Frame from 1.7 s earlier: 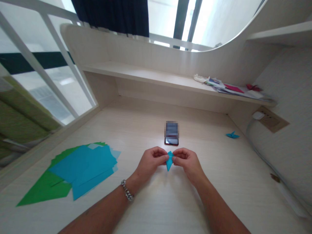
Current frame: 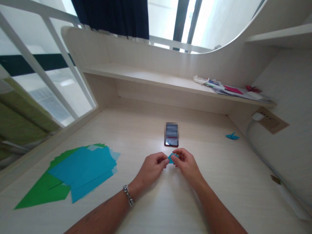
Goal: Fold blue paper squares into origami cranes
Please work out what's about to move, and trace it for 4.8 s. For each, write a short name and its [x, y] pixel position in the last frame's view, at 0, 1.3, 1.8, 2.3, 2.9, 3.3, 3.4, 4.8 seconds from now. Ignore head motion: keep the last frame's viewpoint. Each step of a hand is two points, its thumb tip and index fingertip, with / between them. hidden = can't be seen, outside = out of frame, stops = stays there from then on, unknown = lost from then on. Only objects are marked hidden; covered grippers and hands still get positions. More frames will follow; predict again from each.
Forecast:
partly folded blue origami paper: [171, 159] [169, 158] [170, 157] [168, 153] [167, 151] [168, 152] [168, 152] [171, 161]
left hand: [170, 160]/[170, 165] [169, 156]/[169, 154] [170, 156]/[169, 150] [168, 156]/[167, 154] [168, 155]/[166, 152] [167, 155]/[166, 152] [167, 155]/[166, 152] [171, 159]/[171, 156]
right hand: [172, 156]/[173, 156] [171, 155]/[170, 159] [173, 153]/[172, 153] [166, 163]/[170, 157] [170, 157]/[167, 152] [172, 156]/[169, 153] [172, 157]/[169, 154] [171, 156]/[172, 154]

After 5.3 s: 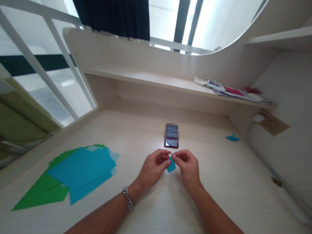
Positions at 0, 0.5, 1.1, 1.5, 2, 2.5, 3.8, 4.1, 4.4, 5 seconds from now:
partly folded blue origami paper: [171, 164] [171, 167] [168, 168] [169, 159] [169, 153] [169, 154] [168, 162] [169, 162] [170, 159] [167, 154]
left hand: [172, 162]/[172, 154] [172, 162]/[169, 156] [169, 157]/[168, 160] [170, 160]/[170, 160] [170, 159]/[167, 152] [169, 159]/[167, 154] [170, 162]/[165, 158] [170, 163]/[165, 157] [170, 160]/[166, 154] [167, 156]/[166, 154]
right hand: [173, 156]/[176, 156] [174, 155]/[176, 150] [168, 162]/[168, 164] [170, 160]/[170, 162] [172, 156]/[173, 152] [171, 158]/[173, 154] [169, 162]/[173, 160] [170, 161]/[175, 159] [171, 160]/[176, 156] [171, 157]/[168, 153]

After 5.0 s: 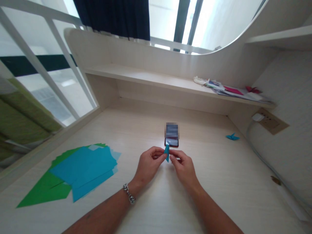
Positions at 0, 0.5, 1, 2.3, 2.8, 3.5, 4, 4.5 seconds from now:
right hand: [171, 156]/[169, 151] [171, 155]/[168, 152] [174, 154]/[171, 156] [166, 163]/[170, 155] [168, 157]/[169, 157] stops

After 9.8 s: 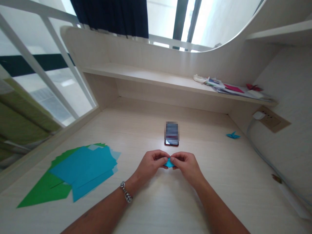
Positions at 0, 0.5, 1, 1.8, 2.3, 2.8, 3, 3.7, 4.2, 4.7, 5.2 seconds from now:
partly folded blue origami paper: [169, 163] [168, 163] [169, 162] [169, 155] [170, 156] [169, 162] stops
left hand: [170, 159]/[171, 159] [170, 159]/[170, 157] [169, 158]/[169, 154] [167, 153]/[166, 148] [169, 159]/[173, 154] [170, 160]/[171, 158] stops
right hand: [171, 159]/[169, 159] [169, 160]/[171, 159] [172, 158]/[175, 155] [177, 153]/[176, 149] [172, 156]/[170, 153] [171, 160]/[170, 159] [171, 161]/[170, 159] stops

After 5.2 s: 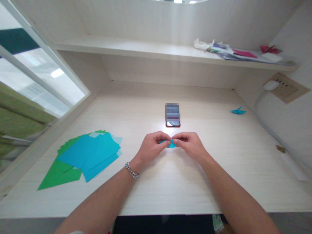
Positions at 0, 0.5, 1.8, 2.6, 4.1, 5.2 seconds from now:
partly folded blue origami paper: [172, 144] [171, 143] [170, 144] [169, 135] [170, 136] [171, 142]
left hand: [171, 142]/[171, 140] [171, 141]/[170, 137] [170, 141]/[168, 137] [172, 139]/[167, 129] [171, 137]/[170, 132] [172, 142]/[171, 140]
right hand: [174, 142]/[172, 140] [174, 140]/[171, 139] [173, 142]/[172, 143] [175, 134]/[174, 137] [173, 139]/[172, 134] [173, 143]/[171, 140]

